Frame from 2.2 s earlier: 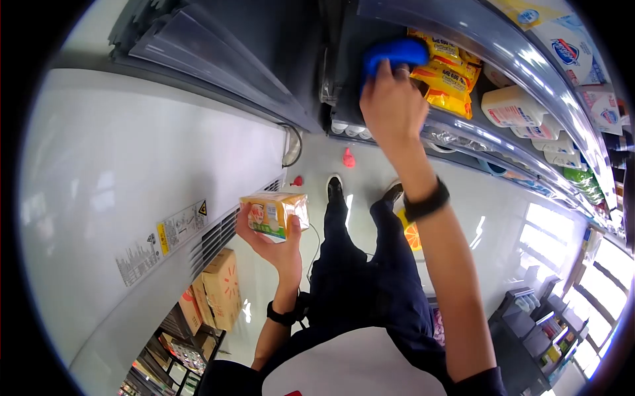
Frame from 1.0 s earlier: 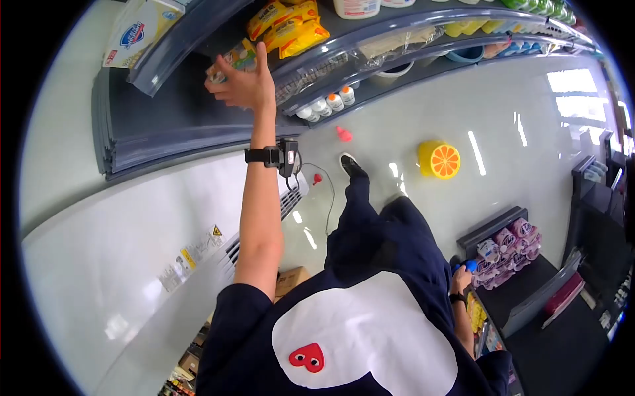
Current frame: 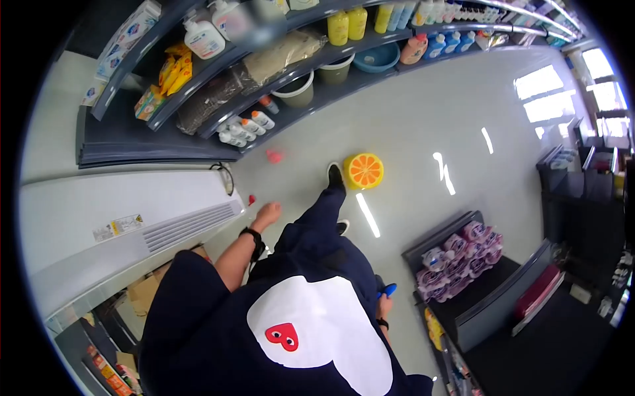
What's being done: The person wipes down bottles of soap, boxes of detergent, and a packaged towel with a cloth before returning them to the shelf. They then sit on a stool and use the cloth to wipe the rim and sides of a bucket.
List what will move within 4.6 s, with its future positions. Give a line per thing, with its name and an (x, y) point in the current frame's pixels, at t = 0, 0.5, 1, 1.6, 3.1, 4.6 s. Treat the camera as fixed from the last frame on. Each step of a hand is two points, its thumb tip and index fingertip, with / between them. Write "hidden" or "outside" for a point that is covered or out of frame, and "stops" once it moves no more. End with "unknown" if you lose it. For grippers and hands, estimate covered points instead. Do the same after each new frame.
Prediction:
blue and gray cleaning cloth: (387, 290) (424, 226) (415, 98) (382, 101) (348, 76) (348, 72)
left hand: (280, 206)/(279, 208) (338, 154)/(337, 152) (320, 119)/(318, 116) (354, 100)/(352, 97) (348, 77)/(346, 75) (345, 78)/(347, 66)
right hand: (383, 293)/(381, 296) (420, 234)/(422, 236) (416, 101)/(417, 99) (388, 96)/(382, 96) (345, 44)/(347, 37) (358, 57)/(350, 60)

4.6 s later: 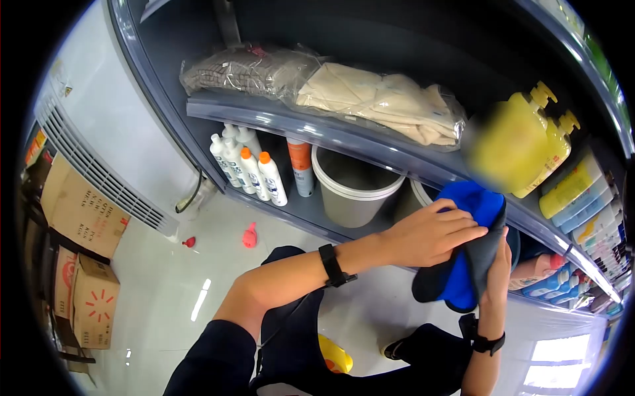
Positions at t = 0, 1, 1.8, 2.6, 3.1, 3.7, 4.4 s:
blue and gray cleaning cloth: (464, 245) (455, 272) hidden (508, 287) (478, 325) (441, 335) (477, 323)
cream towel in clear plastic bag: (377, 101) (422, 71) (482, 281) (409, 277) (445, 283) (422, 281) (449, 286)
left hand: (450, 252)/(482, 231) (398, 54)/(420, 38) (481, 232)/(493, 198) (417, 263)/(420, 264) (460, 258)/(467, 247) (423, 240)/(435, 241) (443, 272)/(441, 265)
right hand: (505, 230)/(484, 224) (489, 239)/(460, 238) (514, 299)/(492, 300) (535, 272)/(525, 266) (492, 285)/(492, 282) (456, 279)/(443, 278) (497, 272)/(481, 270)

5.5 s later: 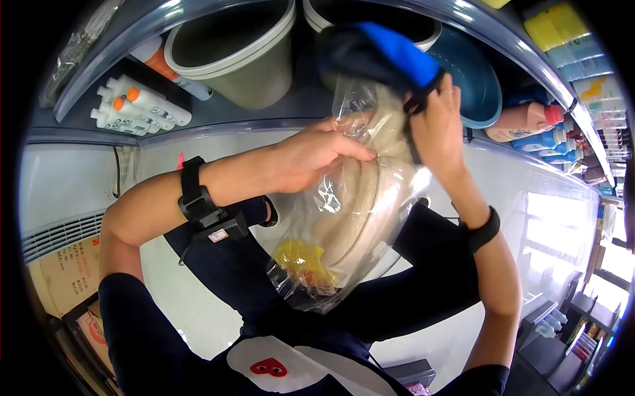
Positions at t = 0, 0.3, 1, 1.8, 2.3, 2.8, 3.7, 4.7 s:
blue and gray cleaning cloth: (382, 59) (408, 70) (385, 126) (388, 126) (360, 92) (388, 109) (422, 119) (357, 126)
cream towel in clear plastic bag: (362, 193) (352, 187) (314, 171) (323, 148) (332, 179) (311, 121) (322, 160) (275, 114)
left hand: (373, 153)/(379, 123) (372, 127)/(379, 115) (335, 153)/(333, 85) (325, 141)/(364, 165) (299, 154)/(340, 173) (263, 135)/(311, 147) (347, 122)/(376, 137) (309, 98)/(355, 120)
right hand: (411, 104)/(413, 86) (409, 116)/(412, 98) (345, 202)/(395, 122) (353, 146)/(389, 113) (373, 101)/(376, 56) (386, 141)/(406, 98) (423, 102)/(442, 90) (333, 204)/(355, 127)

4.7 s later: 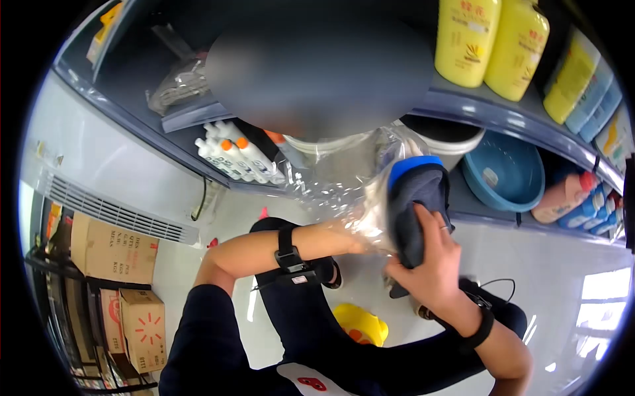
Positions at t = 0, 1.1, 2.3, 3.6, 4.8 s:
blue and gray cleaning cloth: (417, 206) (474, 221) (451, 260) (466, 206) (477, 204)
cream towel in clear plastic bag: (367, 193) (339, 137) (232, 80) stops
gray bucket with white double rim: (442, 141) (442, 141) (442, 141) (421, 182) (423, 188)
left hand: (390, 186)/(418, 204) (306, 114)/(318, 84) (377, 97)/(384, 72) (414, 123)/(418, 134) (424, 157)/(418, 133)
right hand: (397, 255)/(415, 206) (459, 232)/(491, 187) (469, 211)/(464, 209) (481, 177)/(484, 175) (468, 184)/(477, 151)

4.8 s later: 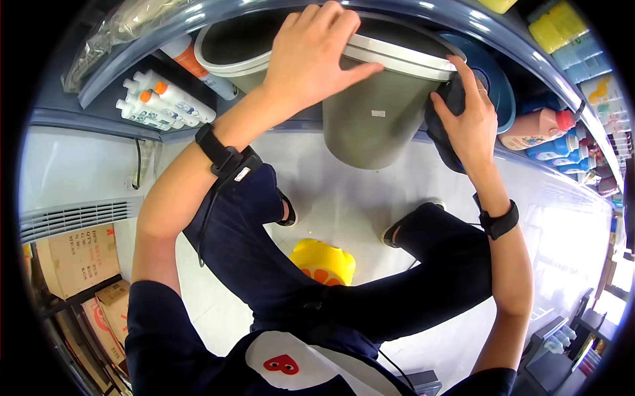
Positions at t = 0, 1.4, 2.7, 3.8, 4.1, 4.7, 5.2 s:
blue and gray cleaning cloth: (451, 119) (433, 106) (458, 90) (447, 88) (451, 79) (437, 105) (459, 131)
gray bucket with white double rim: (382, 94) (384, 94) (381, 84) (367, 90) (371, 85) stops
left hand: (380, 56)/(370, 24) (387, 87)/(384, 68) (374, 97)/(364, 70) (375, 92)/(376, 74) (376, 86)/(376, 68) (380, 81)/(377, 63) (376, 85)/(371, 65)
right hand: (438, 94)/(451, 55) (401, 113)/(403, 82) (427, 102)/(447, 70) (442, 85)/(449, 60) (447, 74)/(451, 41) (458, 93)/(482, 72) (476, 109)/(471, 104)

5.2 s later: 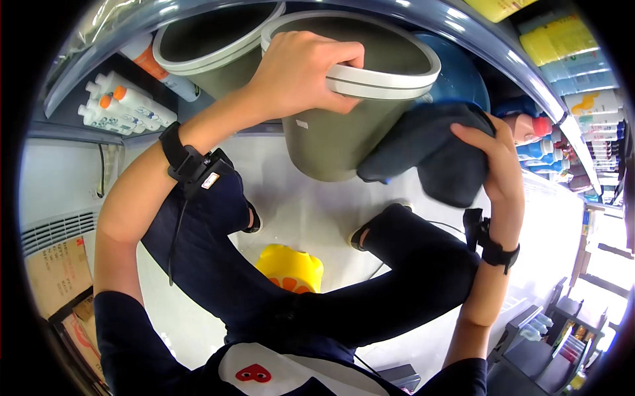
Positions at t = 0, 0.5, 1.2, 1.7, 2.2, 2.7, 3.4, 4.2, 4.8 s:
blue and gray cleaning cloth: (437, 148) (413, 106) (408, 105) (408, 107) (392, 113) (392, 112) (404, 110) (388, 119) (391, 119)
gray bucket with white double rim: (345, 96) (336, 96) (330, 101) (333, 96) (320, 92) (333, 87) (341, 92) (343, 94) (348, 96)
left hand: (347, 95)/(343, 73) (346, 97)/(345, 76) (331, 110)/(326, 82) (348, 100)/(352, 66) (355, 99)/(356, 80) (330, 92)/(326, 69) (358, 95)/(364, 68) (336, 99)/(337, 73) (335, 102)/(343, 77)
right hand: (457, 126)/(452, 118) (441, 112)/(435, 88) (386, 117)/(407, 80) (403, 97)/(426, 77) (382, 101)/(415, 81) (391, 104)/(415, 83) (399, 96)/(425, 75) (390, 88)/(410, 84) (371, 120)/(389, 88)

